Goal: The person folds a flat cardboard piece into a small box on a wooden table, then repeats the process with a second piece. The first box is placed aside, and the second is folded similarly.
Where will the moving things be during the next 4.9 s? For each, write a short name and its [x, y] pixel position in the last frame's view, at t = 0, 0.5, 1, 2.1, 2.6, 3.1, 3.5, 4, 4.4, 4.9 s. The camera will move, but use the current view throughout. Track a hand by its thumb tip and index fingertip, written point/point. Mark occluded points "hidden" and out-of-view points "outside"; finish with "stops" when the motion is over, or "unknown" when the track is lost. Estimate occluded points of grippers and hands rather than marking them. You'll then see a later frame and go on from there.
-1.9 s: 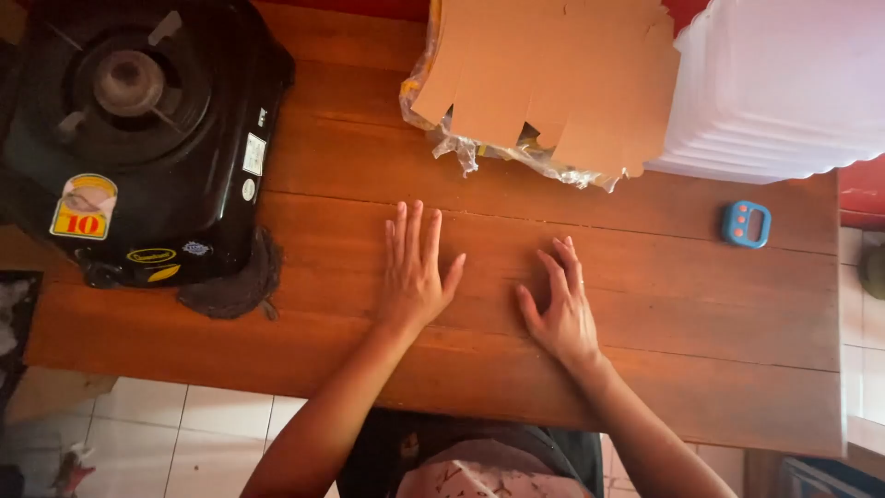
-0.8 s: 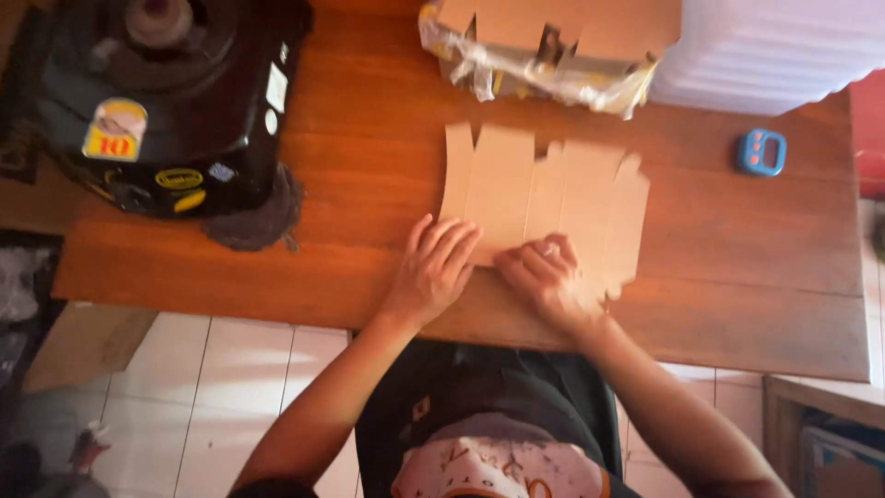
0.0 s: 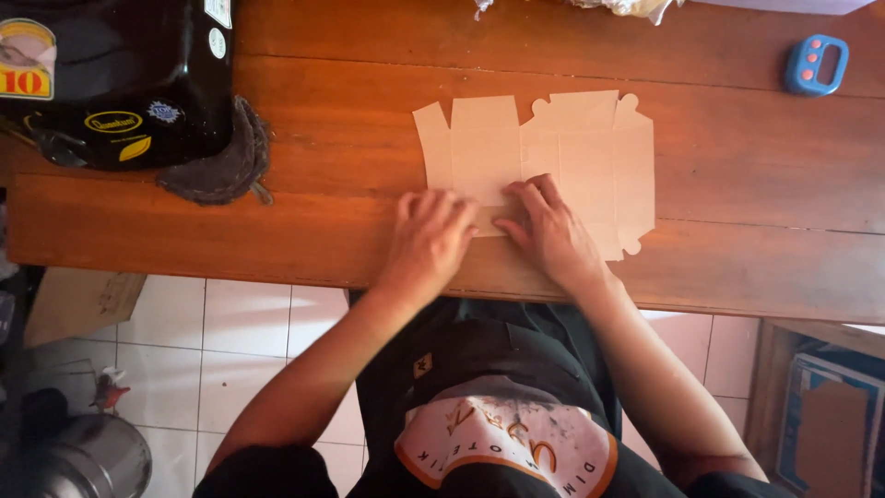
brown die-cut cardboard box blank: [536, 174] [533, 167] [537, 178] [533, 178] [536, 179] [536, 186] [532, 189] [536, 192] [542, 184] [533, 177]
left hand: [475, 232]/[476, 210] [490, 255]/[476, 221] [476, 256]/[490, 248] [484, 217]/[479, 198] [493, 176]/[483, 130] [501, 179]/[487, 137] [510, 183]/[499, 144] [512, 190]/[506, 144] [515, 259]/[519, 236] [509, 246]/[501, 235]
right hand: [501, 227]/[507, 194] [523, 227]/[551, 154] [498, 151]/[499, 80] [492, 170]/[480, 138] [533, 145]/[530, 117] [531, 152]/[535, 131] [512, 179]/[527, 140] [525, 268]/[539, 204] [522, 251]/[530, 244] [520, 236]/[523, 225]

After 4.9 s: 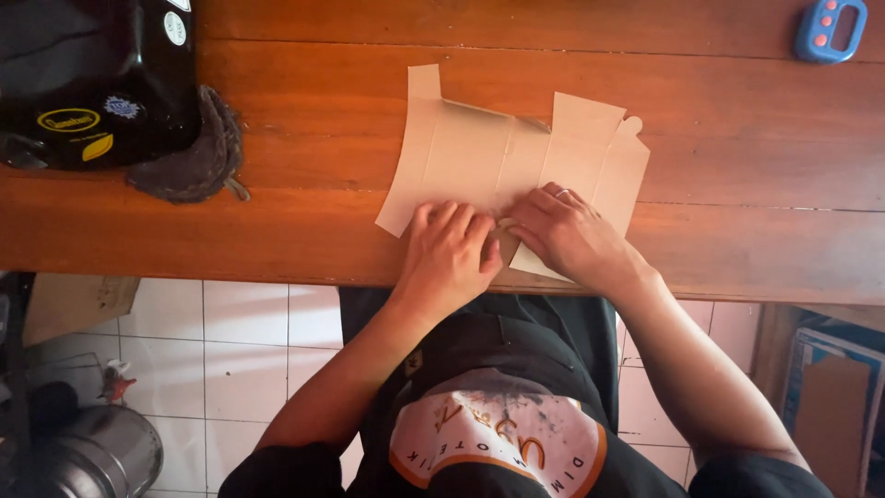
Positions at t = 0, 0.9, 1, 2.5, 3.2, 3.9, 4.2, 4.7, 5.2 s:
brown die-cut cardboard box blank: [517, 172] [509, 169] [509, 172] [531, 187] [513, 203] [515, 202] [515, 203] [516, 204] [479, 187]
left hand: [496, 242]/[488, 230] [506, 255]/[499, 220] [487, 268]/[494, 229] [416, 225]/[387, 207] [409, 165]/[382, 104] [414, 156]/[405, 123] [422, 179]/[421, 159] [432, 183]/[430, 152] [457, 177]/[447, 126]
right hand: [508, 230]/[512, 219] [521, 218]/[542, 205] [521, 229]/[538, 202] [425, 225]/[446, 213] [420, 266]/[415, 254] [418, 276]/[426, 266] [420, 272]/[419, 260] [410, 312]/[409, 260] [514, 151]/[516, 77]

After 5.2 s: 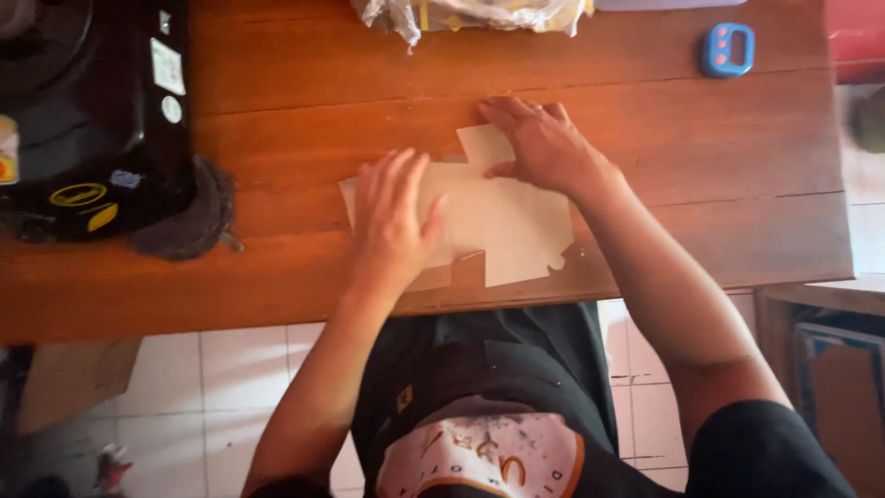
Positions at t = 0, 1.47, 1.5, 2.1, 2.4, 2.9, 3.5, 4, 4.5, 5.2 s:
brown die-cut cardboard box blank: [463, 210] [457, 212] [458, 213] [456, 212] [456, 212] [461, 208] [454, 208] [452, 207] [447, 206] [439, 208]
left hand: [441, 202]/[426, 159] [505, 217]/[509, 182] [507, 218]/[509, 183] [518, 226]/[511, 181] [515, 224]/[509, 179] [472, 271]/[472, 246] [466, 279]/[474, 252] [484, 250]/[467, 211] [517, 270]/[504, 247] [498, 252]/[508, 239]
right hand: [491, 176]/[483, 114] [557, 170]/[541, 139] [559, 170]/[543, 131] [538, 196]/[539, 167] [545, 189]/[558, 156] [504, 309]/[508, 251] [505, 268]/[506, 262] [515, 243]/[512, 213] [532, 244]/[546, 179] [528, 260]/[526, 250]

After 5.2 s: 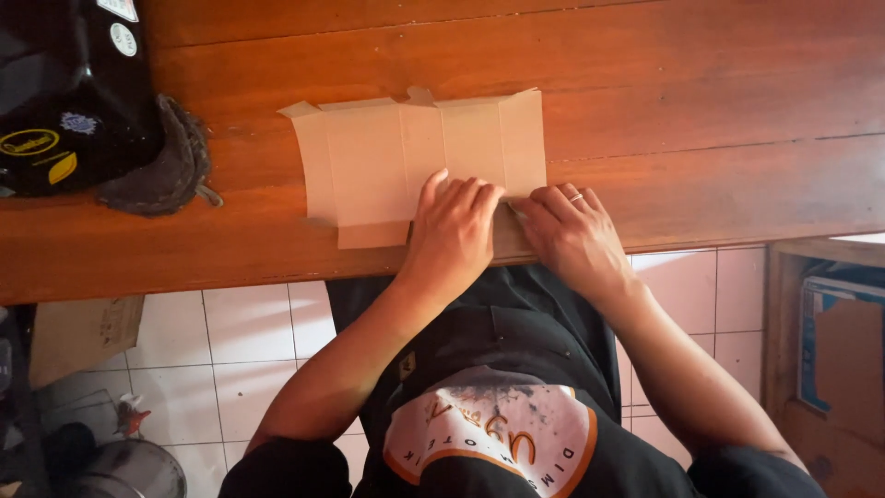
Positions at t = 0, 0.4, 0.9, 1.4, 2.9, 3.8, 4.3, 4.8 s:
brown die-cut cardboard box blank: [423, 160] [418, 160] [418, 159] [444, 140] [487, 95] [494, 169] [490, 169] [487, 139]
left hand: [489, 209]/[499, 194] [497, 245]/[497, 225] [512, 218]/[506, 186] [492, 254]/[496, 239] [497, 181]/[451, 141] [425, 204]/[446, 195] [430, 237]/[437, 204] [470, 196]/[404, 168]
right hand: [521, 218]/[519, 207] [516, 200]/[537, 171] [554, 199]/[575, 134] [549, 143]/[562, 144] [501, 183]/[551, 159] [542, 288]/[544, 250] [566, 253]/[544, 211] [520, 193]/[572, 175]

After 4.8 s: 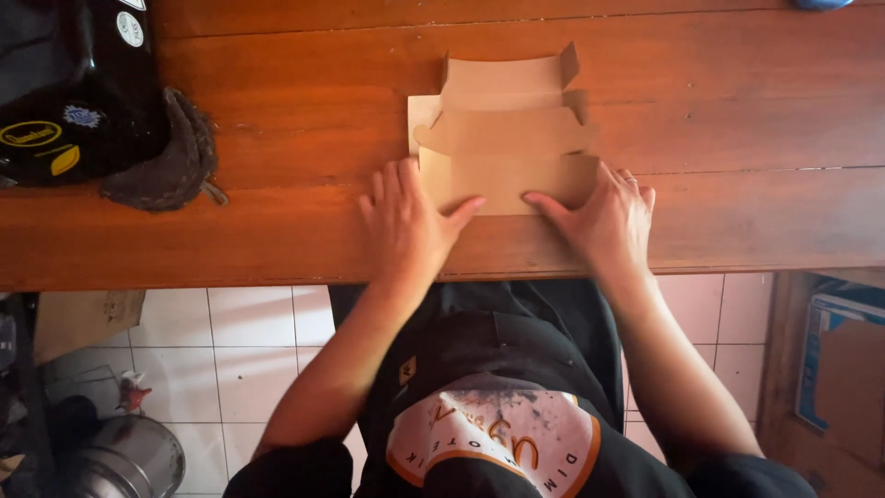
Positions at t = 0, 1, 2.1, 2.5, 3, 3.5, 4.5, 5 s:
brown die-cut cardboard box blank: [503, 149] [516, 196] [524, 139] [523, 140] [520, 173] [504, 217] [504, 230] [513, 228]
left hand: [483, 208]/[417, 177] [463, 261]/[457, 249] [496, 203]/[426, 166] [475, 188]/[407, 159] [410, 178]/[424, 202] [461, 114]/[441, 83] [471, 177]/[486, 150] [439, 159]/[430, 119]
right hand: [534, 206]/[589, 190] [562, 267]/[558, 214] [549, 202]/[604, 187] [565, 200]/[612, 202] [614, 219]/[630, 193] [589, 130]/[639, 69] [516, 182]/[500, 131] [578, 168]/[637, 106]

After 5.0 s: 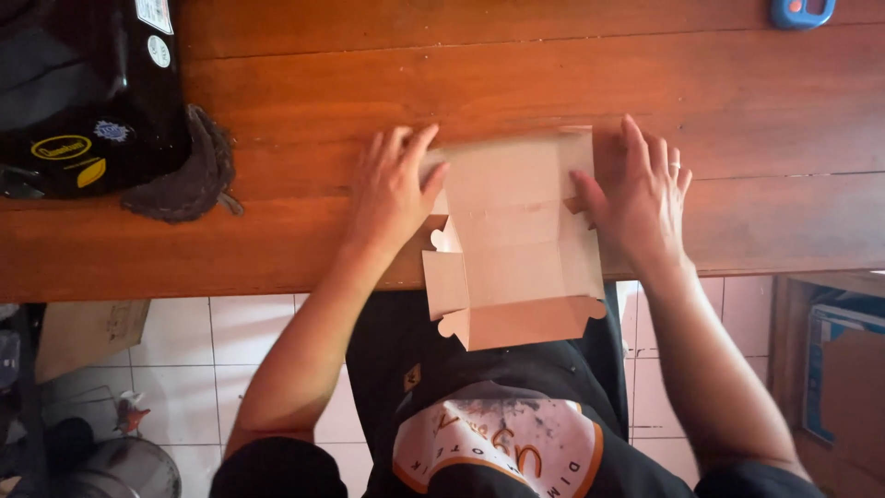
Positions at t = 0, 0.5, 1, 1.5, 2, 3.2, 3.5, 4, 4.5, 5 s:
brown die-cut cardboard box blank: [514, 235] [524, 162] [556, 109] [541, 134] [486, 141] [424, 153] [416, 144] [447, 173] [456, 154] [456, 162]
left hand: [443, 171]/[434, 132] [443, 114]/[407, 60] [589, 270]/[545, 186] [506, 188]/[511, 181] [490, 182]/[493, 173] [466, 179]/[460, 154] [464, 170]/[457, 152] [458, 184]/[443, 158] [512, 206]/[511, 209] [514, 214]/[514, 217]
right hand: [576, 178]/[629, 119] [611, 117]/[635, 102] [635, 125]/[669, 134] [549, 196]/[576, 150] [523, 186]/[522, 154] [477, 183]/[495, 150] [467, 231]/[475, 203] [534, 273]/[510, 224] [515, 202]/[546, 196] [522, 202]/[554, 186]

